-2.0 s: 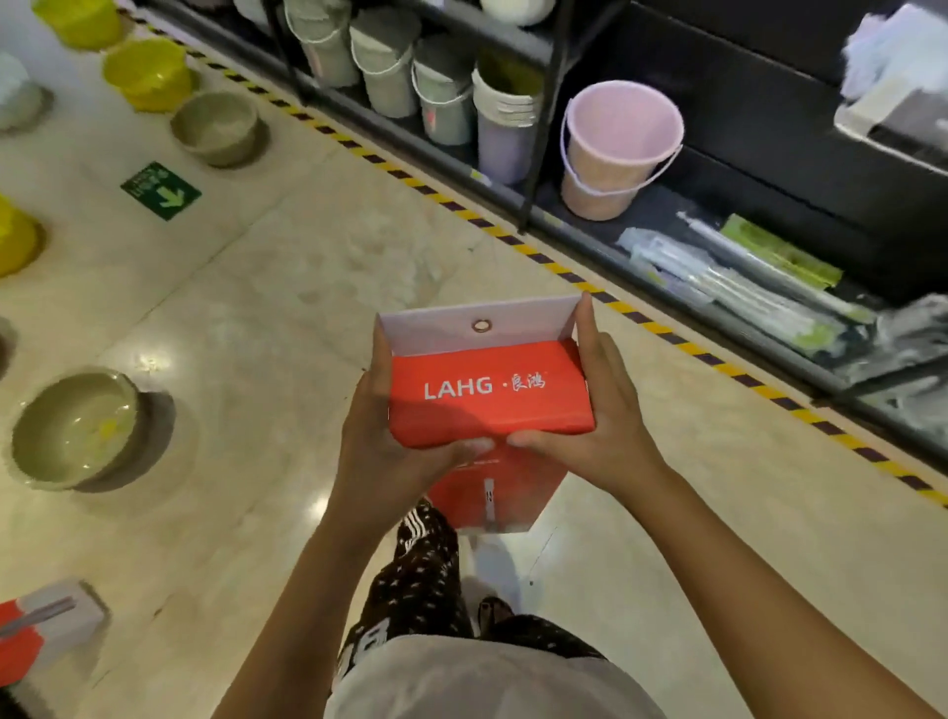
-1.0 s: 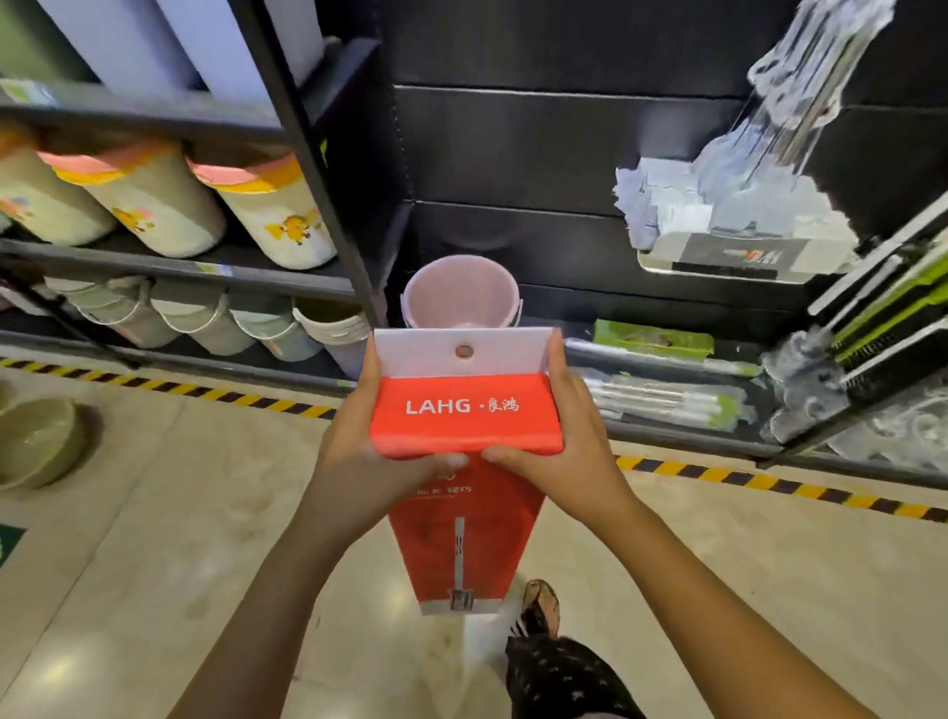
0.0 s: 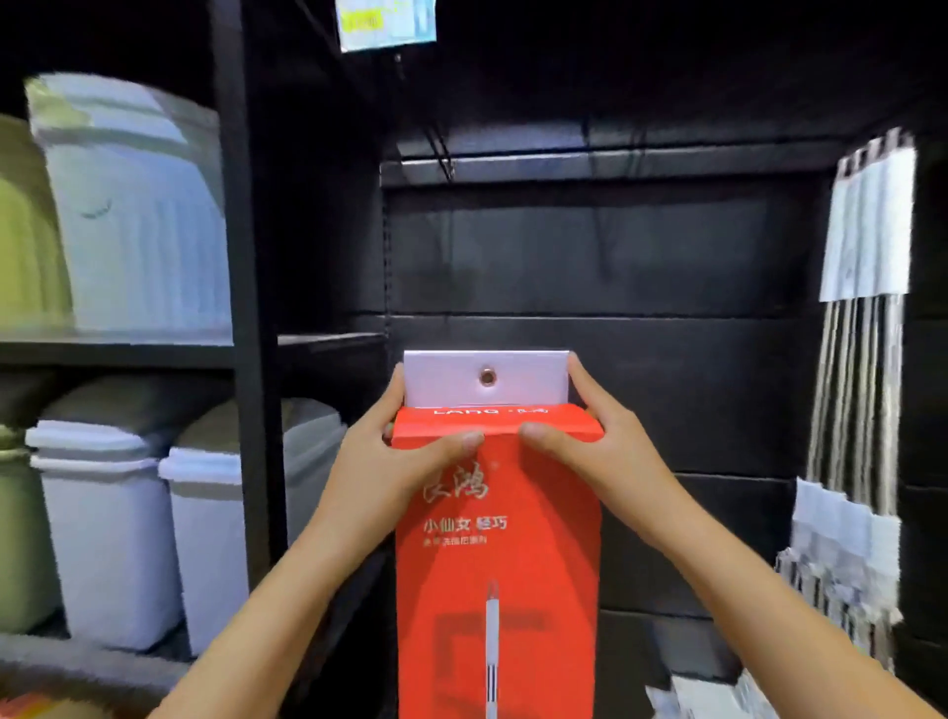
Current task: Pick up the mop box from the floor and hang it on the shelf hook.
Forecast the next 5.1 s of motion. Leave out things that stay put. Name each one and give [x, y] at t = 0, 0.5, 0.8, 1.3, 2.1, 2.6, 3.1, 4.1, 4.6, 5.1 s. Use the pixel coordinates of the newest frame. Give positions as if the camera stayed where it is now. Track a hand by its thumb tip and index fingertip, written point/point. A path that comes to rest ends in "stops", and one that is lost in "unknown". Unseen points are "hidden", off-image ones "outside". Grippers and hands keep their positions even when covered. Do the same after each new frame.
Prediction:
red mop box: [496, 571] [447, 337] [425, 296] [407, 269] [405, 252] [410, 235] [409, 229] [404, 308] [410, 332] [418, 351]
left hand: [494, 442]/[459, 362] [422, 175]/[363, 98] [413, 112]/[345, 47] [402, 101]/[367, 32] [381, 72]/[373, 45] [381, 86]/[377, 50] [383, 87]/[352, 39] [382, 257]/[328, 200] [401, 386]/[353, 332] [393, 389]/[350, 358]
right hand: [519, 432]/[548, 338] [456, 176]/[463, 153] [444, 126]/[451, 110] [422, 101]/[442, 48] [404, 74]/[420, 40] [408, 82]/[450, 16] [406, 68]/[446, 19] [443, 268]/[495, 220] [463, 399]/[494, 355] [478, 394]/[494, 356]

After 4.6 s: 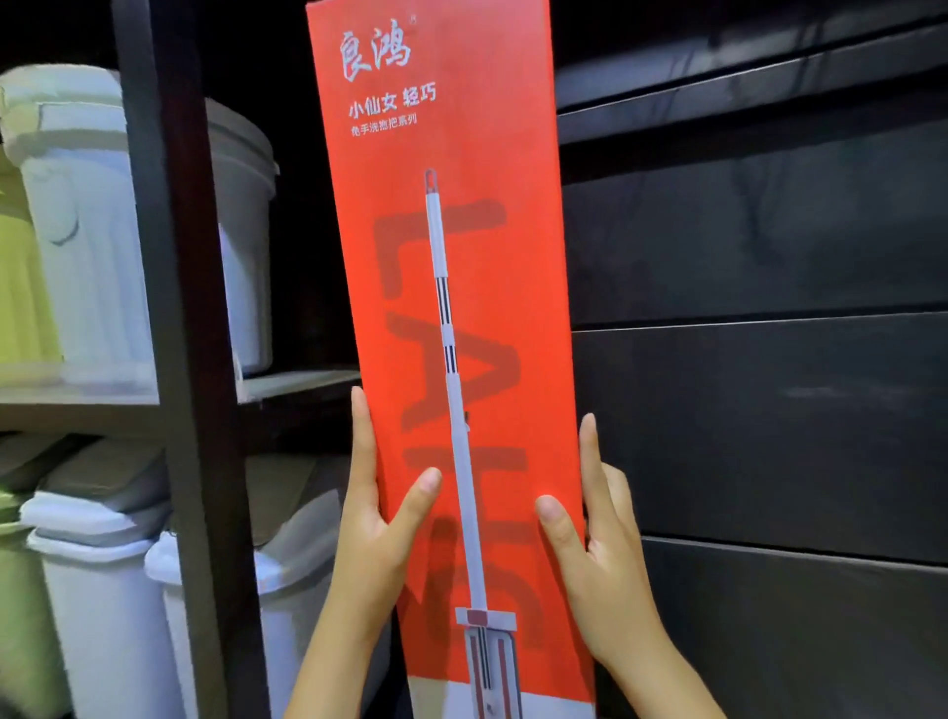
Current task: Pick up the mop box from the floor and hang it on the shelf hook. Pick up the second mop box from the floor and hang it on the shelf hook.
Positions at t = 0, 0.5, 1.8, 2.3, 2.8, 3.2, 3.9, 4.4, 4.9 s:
red mop box: [462, 371] [478, 397] [522, 394] [516, 374] [504, 383] [504, 383] [504, 383] hidden hidden
left hand: [438, 476]/[358, 384] [429, 477]/[370, 418] [500, 420]/[468, 387] [493, 428]/[464, 400] [493, 528]/[444, 505] outside unknown
right hand: [553, 504]/[605, 412] [580, 490]/[604, 411] [595, 418]/[609, 375] [581, 429]/[602, 391] [628, 516]/[656, 475] outside unknown

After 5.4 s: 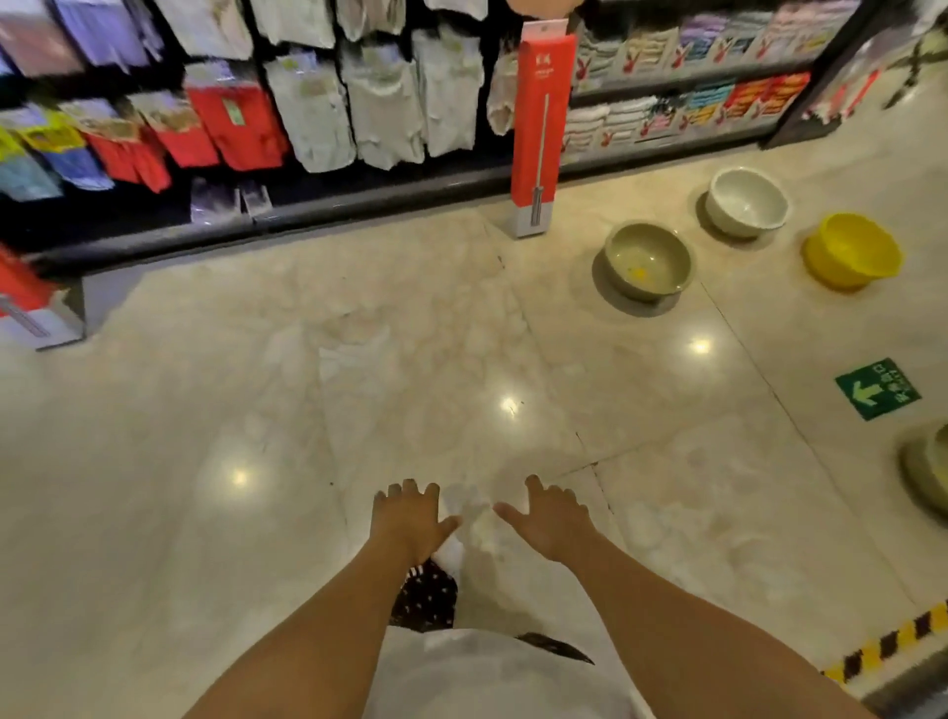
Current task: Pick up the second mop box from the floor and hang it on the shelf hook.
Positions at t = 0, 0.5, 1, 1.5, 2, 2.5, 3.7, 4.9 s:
red mop box: [541, 130] [541, 130] [541, 130] [541, 130] [541, 130] [541, 130] [524, 120] [579, 54]
left hand: [459, 515]/[429, 491] [400, 398]/[378, 382] [445, 234]/[423, 228] [473, 141]/[456, 139] [485, 45]/[470, 45] [535, 56]/[508, 64] [558, 36]/[525, 41] outside
right hand: [496, 502]/[530, 481] [424, 388]/[460, 380] [471, 214]/[494, 223] [505, 124]/[523, 137] [522, 19]/[536, 37] [582, 47]/[590, 68] [561, 32]/[572, 14] outside

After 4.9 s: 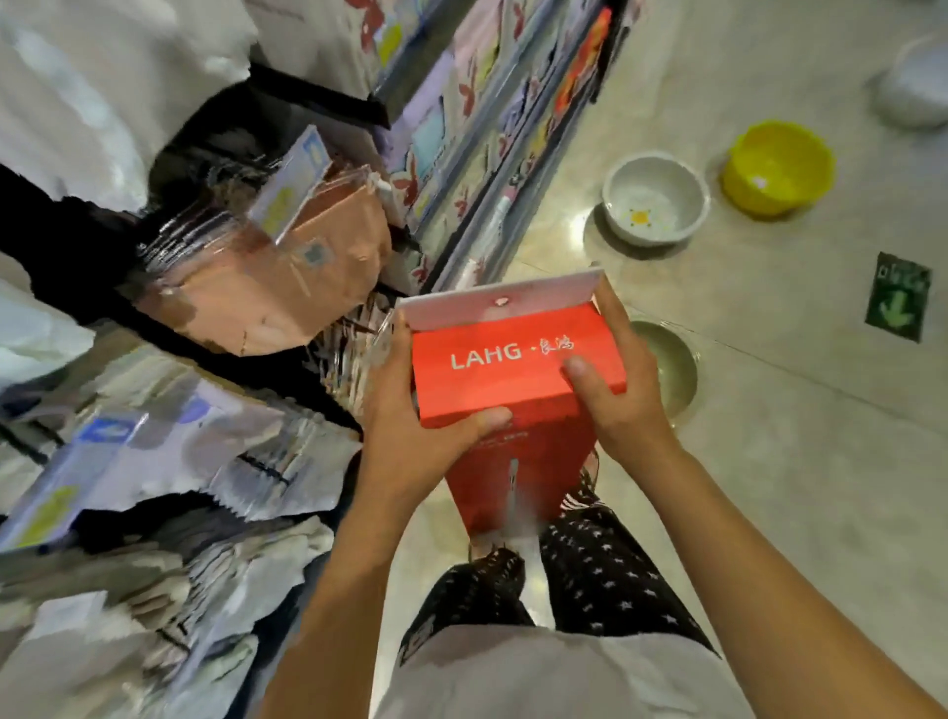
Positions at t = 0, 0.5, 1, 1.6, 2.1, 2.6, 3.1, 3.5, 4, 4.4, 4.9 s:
red mop box: [512, 415] [669, 524] outside outside outside hidden hidden hidden hidden hidden hidden
left hand: [509, 410]/[435, 308] [813, 597]/[732, 403] outside unknown
right hand: [562, 348]/[593, 272] outside outside unknown

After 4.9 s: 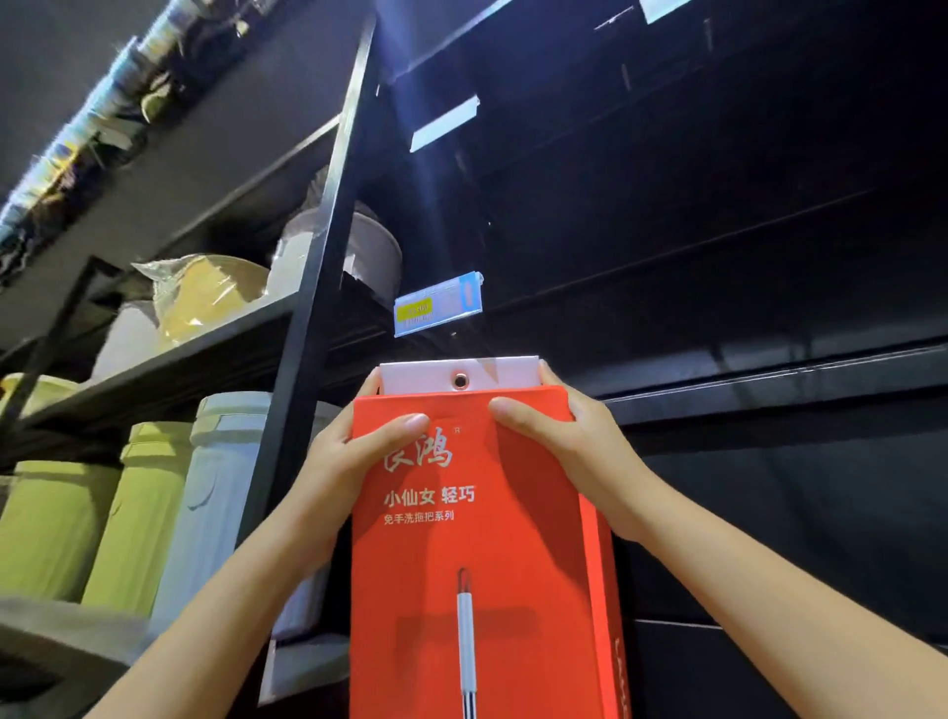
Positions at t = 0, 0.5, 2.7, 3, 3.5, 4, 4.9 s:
red mop box: [472, 563] [449, 511] [438, 468] [425, 459] [457, 476] [481, 556] [529, 631]
left hand: [430, 432]/[433, 393] [415, 375]/[422, 347] [400, 372]/[419, 355] [397, 371]/[383, 312] [424, 382]/[372, 325] [427, 446]/[394, 402] [475, 497]/[460, 460]
right hand: [487, 408]/[492, 382] [462, 352]/[476, 330] [441, 343]/[490, 311] [451, 349]/[461, 332] [477, 374]/[499, 350] [517, 428]/[565, 378] [568, 496]/[592, 450]

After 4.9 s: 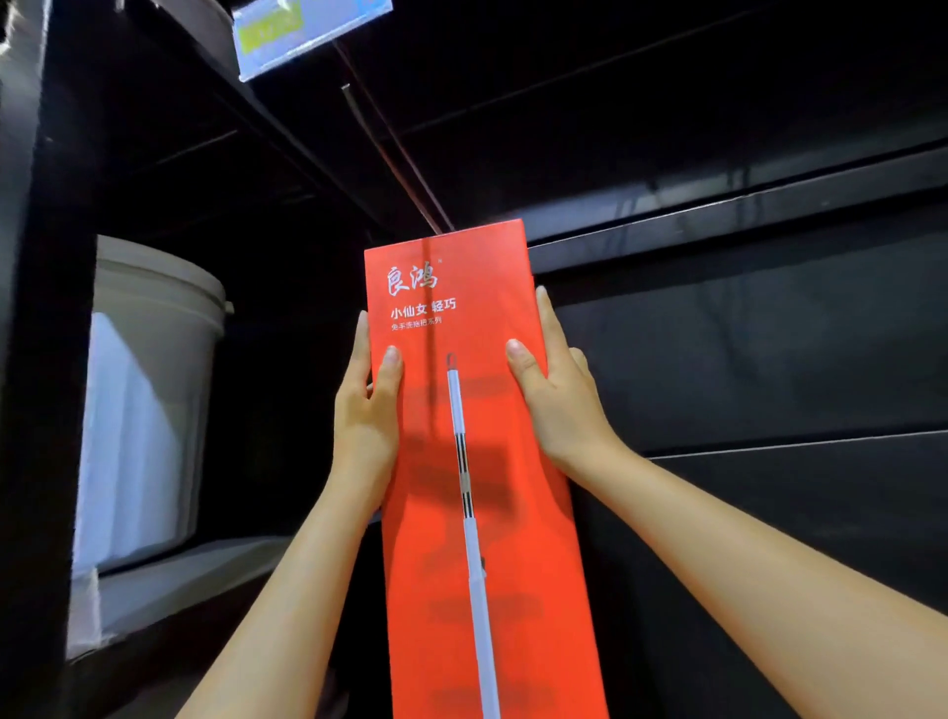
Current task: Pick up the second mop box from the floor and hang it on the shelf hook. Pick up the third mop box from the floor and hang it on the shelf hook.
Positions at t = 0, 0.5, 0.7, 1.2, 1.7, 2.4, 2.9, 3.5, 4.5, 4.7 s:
red mop box: [477, 489] [473, 483] [474, 486] [475, 509] [472, 573] [472, 573] hidden hidden hidden hidden
left hand: [394, 349]/[368, 308] [396, 362]/[382, 326] [396, 365]/[381, 328] [391, 390]/[369, 367] [432, 522]/[369, 484] unknown
right hand: [516, 334]/[542, 278] [514, 354]/[539, 301] [514, 357]/[538, 305] [509, 362]/[532, 352] [593, 552]/[653, 505] unknown

